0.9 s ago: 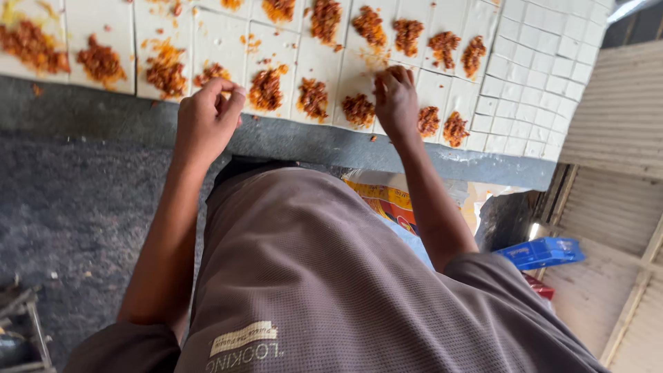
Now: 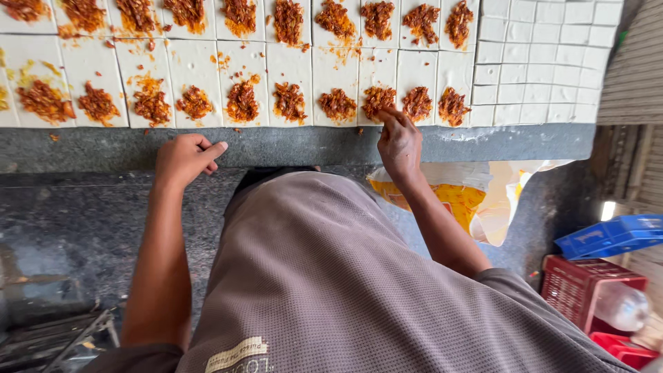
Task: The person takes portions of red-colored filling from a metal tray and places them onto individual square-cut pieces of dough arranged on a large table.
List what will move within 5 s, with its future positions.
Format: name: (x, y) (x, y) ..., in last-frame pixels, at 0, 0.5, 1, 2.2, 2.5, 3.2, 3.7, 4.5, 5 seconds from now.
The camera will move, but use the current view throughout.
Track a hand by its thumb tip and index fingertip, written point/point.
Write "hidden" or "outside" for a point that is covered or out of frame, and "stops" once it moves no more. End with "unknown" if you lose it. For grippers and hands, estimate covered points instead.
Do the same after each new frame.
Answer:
pinch of red filling: (382, 112) (358, 100) (364, 96) (325, 15) (284, 3) outside outside outside outside
left hand: (225, 145)/(214, 157) (222, 140)/(211, 153) (238, 142)/(231, 152) (238, 145)/(237, 155) (180, 141)/(175, 143) (161, 157)/(144, 153) (161, 146)/(150, 144) (97, 156)/(43, 138) (100, 159)/(48, 142)
right hand: (389, 124)/(379, 110) (363, 113)/(354, 102) (366, 101)/(360, 95) (325, 20)/(321, 10) (282, 10)/outside outside outside outside outside

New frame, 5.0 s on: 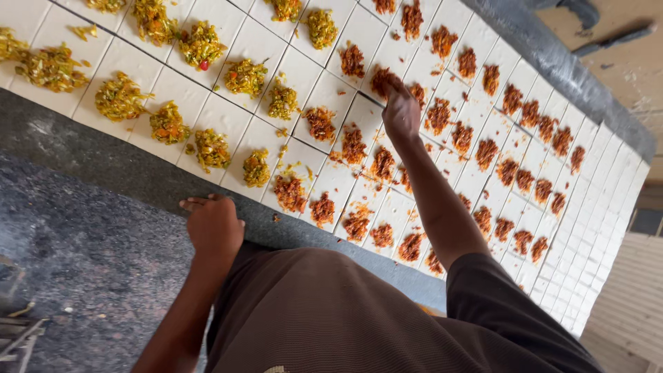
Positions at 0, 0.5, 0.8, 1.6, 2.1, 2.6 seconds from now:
pinch of red filling: (388, 86) (330, 110) (298, 163) (297, 177) (347, 68) (346, 97)
left hand: (239, 222)/(208, 192) (230, 214)/(225, 207) (233, 217)/(223, 206) (230, 222)/(213, 212) (231, 221)/(212, 217) (235, 210)/(206, 221)
right hand: (401, 94)/(386, 82) (329, 112)/(325, 104) (301, 165)/(292, 156) (301, 177)/(295, 167) (349, 69)/(349, 57) (360, 94)/(342, 99)

